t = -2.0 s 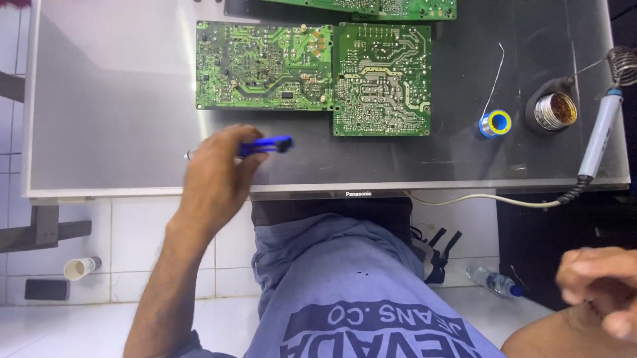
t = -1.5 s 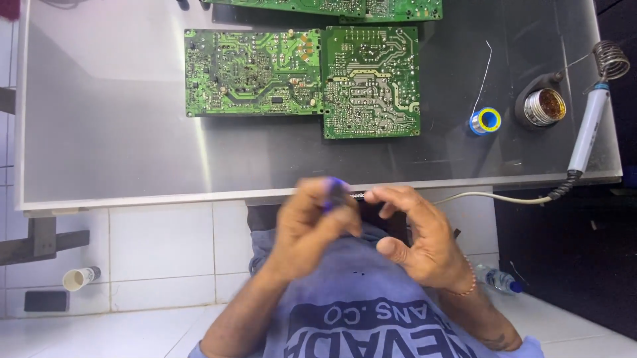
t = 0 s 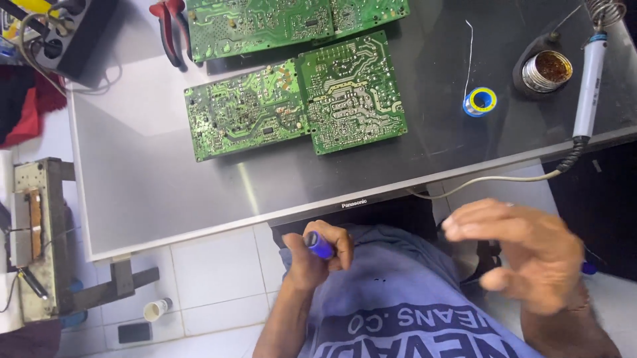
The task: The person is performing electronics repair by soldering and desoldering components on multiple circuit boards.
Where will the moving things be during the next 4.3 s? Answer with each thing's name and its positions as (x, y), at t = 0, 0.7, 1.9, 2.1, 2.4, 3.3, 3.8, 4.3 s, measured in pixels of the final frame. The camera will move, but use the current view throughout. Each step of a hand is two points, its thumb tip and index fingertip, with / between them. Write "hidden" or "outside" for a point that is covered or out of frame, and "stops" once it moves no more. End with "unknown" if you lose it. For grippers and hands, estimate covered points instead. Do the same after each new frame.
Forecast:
blue and silver desoldering pump: (322, 248) (329, 250) (302, 223) (260, 224) (203, 221) (225, 194) (225, 193) (220, 193)
grey-handled soldering iron: (592, 68) (592, 68) (592, 68) (592, 68) (592, 68) (628, 68) outside outside
left hand: (291, 239)/(347, 268) (279, 248)/(342, 265) (299, 236)/(323, 198) (284, 229)/(288, 219) (229, 215)/(232, 209) (249, 185)/(246, 177) (248, 183)/(246, 177) (244, 182)/(243, 175)
right hand: (481, 282)/(460, 233) (354, 259)/(350, 212) (340, 251)/(340, 195) (390, 258)/(380, 214) outside (608, 75)/(631, 53) outside outside

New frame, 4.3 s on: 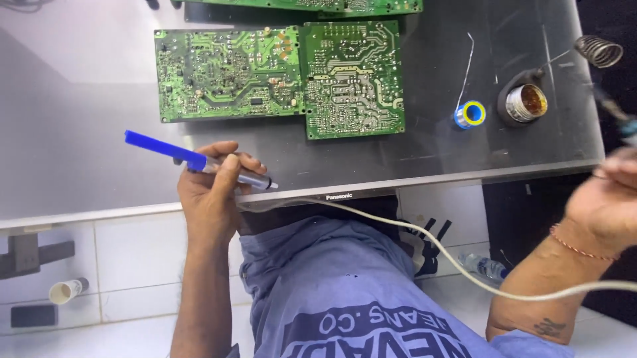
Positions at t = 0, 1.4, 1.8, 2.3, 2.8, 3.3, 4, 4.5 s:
blue and silver desoldering pump: (203, 163) (288, 128) (295, 109) (292, 52) outside outside (286, 126) (258, 136)
grey-handled soldering iron: (629, 131) (443, 86) (457, 94) (487, 63) (489, 17) (474, 20) (436, 96) (465, 105)
square dark green circuit board: (353, 80) (353, 80) (362, 66) (371, 42) (371, 17) (377, 16) (356, 81) (354, 89)
left hand: (234, 154)/(234, 147) (306, 127)/(296, 138) (321, 116)/(315, 102) (328, 58)/(321, 62) outside/(306, 11) outside/(317, 14) (310, 140)/(311, 130) (291, 137)/(284, 132)
right hand: outside/(629, 153) (417, 106)/(431, 94) (423, 106)/(444, 93) (441, 61)/(477, 56) (445, 4)/(480, 1) (428, 29)/(461, 14) (410, 104)/(415, 102) (428, 105)/(438, 104)

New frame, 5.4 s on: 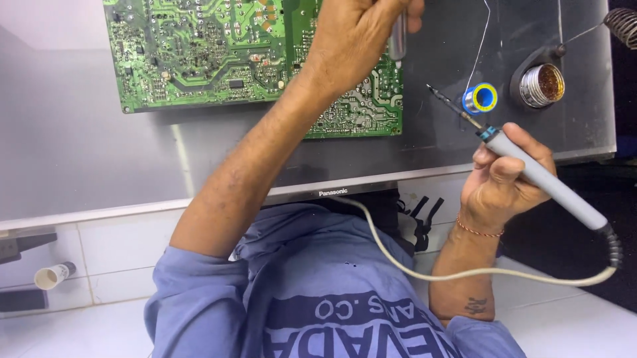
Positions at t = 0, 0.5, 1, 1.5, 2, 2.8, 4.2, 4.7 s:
blue and silver desoldering pump: (399, 20) (374, 42) (376, 42) (374, 42) (370, 36) (374, 28) (372, 30) (390, 39)
grey-handled soldering iron: (520, 159) (504, 145) (493, 138) (492, 138) (491, 141) (489, 140) (492, 136) (499, 122)
left hand: outside/(417, 22) outside/(393, 35) (399, 11)/(397, 40) (397, 10)/(394, 45) (395, 8)/(393, 34) (399, 6)/(403, 14) (394, 4)/(398, 23) (401, 8)/(404, 46)
right hand: (509, 158)/(513, 131) (501, 126)/(494, 131) (484, 118)/(479, 122) (481, 119)/(476, 121) (480, 121)/(477, 125) (476, 122)/(478, 122) (476, 116)/(474, 117) (483, 102)/(481, 108)

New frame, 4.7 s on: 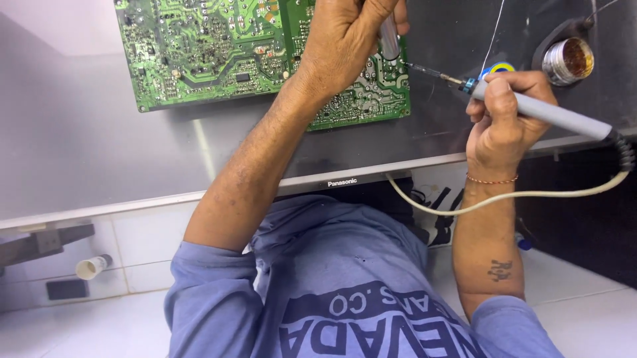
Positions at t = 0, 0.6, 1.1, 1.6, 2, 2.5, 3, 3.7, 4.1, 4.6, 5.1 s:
blue and silver desoldering pump: (386, 18) outside outside (390, 3) (389, 2) (389, 0) outside outside (403, 12) stops
left hand: outside/(404, 24) outside outside/(405, 0) outside/(404, 7) outside/(403, 6) outside/(405, 6) outside outside outside outside outside/(418, 7)

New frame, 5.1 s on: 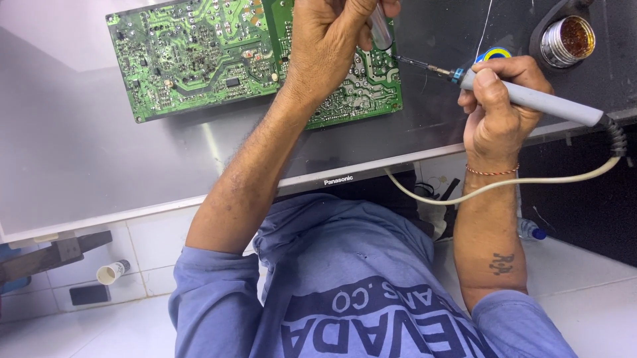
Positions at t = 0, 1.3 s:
blue and silver desoldering pump: (375, 12) (354, 1)
left hand: outside/(390, 1) outside

